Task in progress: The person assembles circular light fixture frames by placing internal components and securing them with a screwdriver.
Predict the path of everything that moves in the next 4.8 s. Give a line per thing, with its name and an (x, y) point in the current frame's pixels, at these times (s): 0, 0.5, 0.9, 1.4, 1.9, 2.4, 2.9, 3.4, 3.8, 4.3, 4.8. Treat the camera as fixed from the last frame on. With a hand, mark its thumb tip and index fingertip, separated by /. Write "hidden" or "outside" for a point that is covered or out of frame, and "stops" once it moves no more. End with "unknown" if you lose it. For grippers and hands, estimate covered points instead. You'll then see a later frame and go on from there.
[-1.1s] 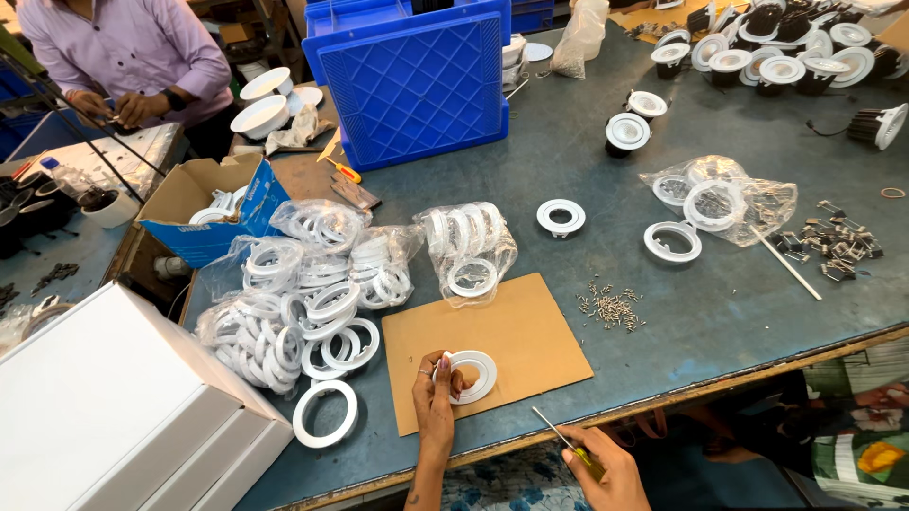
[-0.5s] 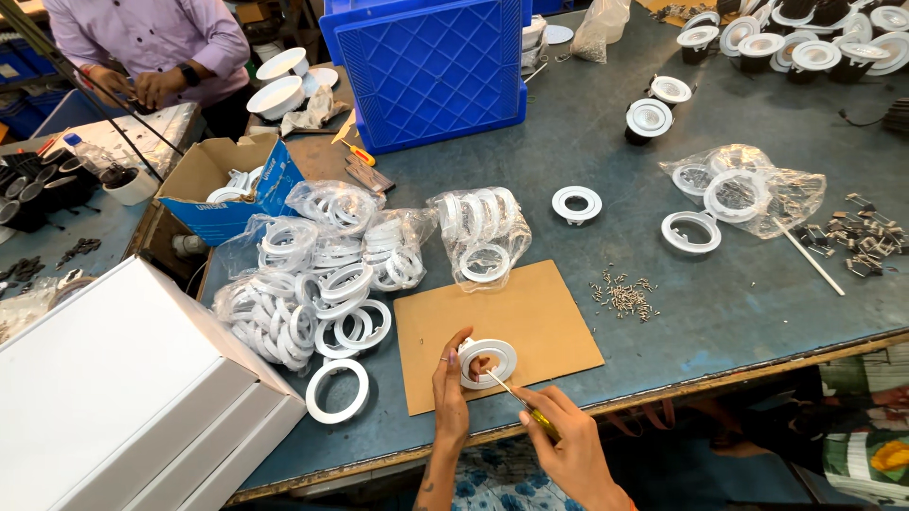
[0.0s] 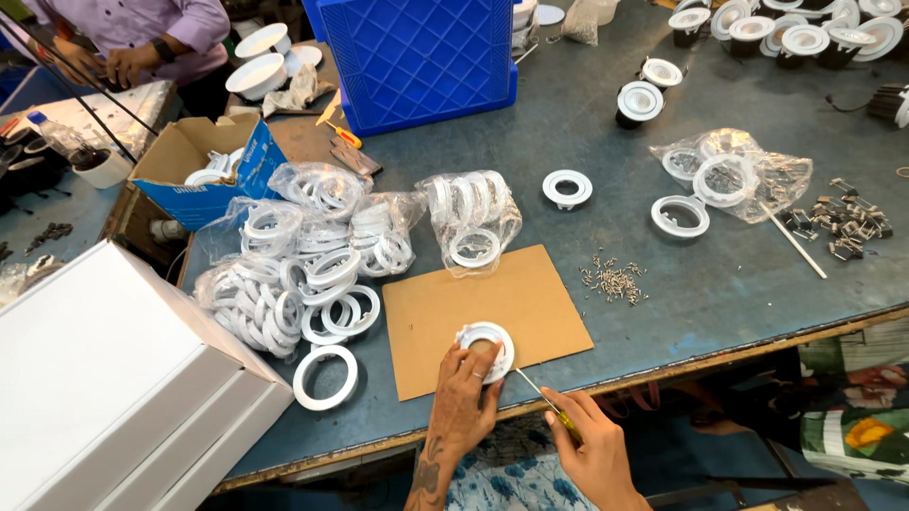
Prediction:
white circular light fixture frame: (484, 352) (484, 349) (482, 348) (487, 353) (494, 361) (499, 344) (503, 335) (501, 339) (499, 341) (504, 344) (505, 345)
yellow-handled screwdriver: (551, 405) (536, 399) (534, 399) (534, 415) (556, 424) (533, 329) stops
left hand: (496, 384)/(497, 341) (498, 376)/(493, 359) (498, 378)/(495, 358) (497, 385)/(499, 366) (503, 391)/(501, 374) (472, 329)/(485, 339) (489, 345)/(485, 327) (484, 349)/(478, 328) (482, 351)/(476, 331) (488, 355)/(479, 334) (490, 353)/(483, 332)
right hand: (550, 415)/(546, 388) (539, 414)/(529, 387) (539, 419)/(528, 386) (543, 422)/(531, 405) (555, 426)/(558, 424) (515, 335)/(515, 326) (519, 326)/(526, 331) (520, 332)/(517, 327) (525, 334)/(515, 330) (526, 335)/(521, 342) (525, 339)/(518, 332)

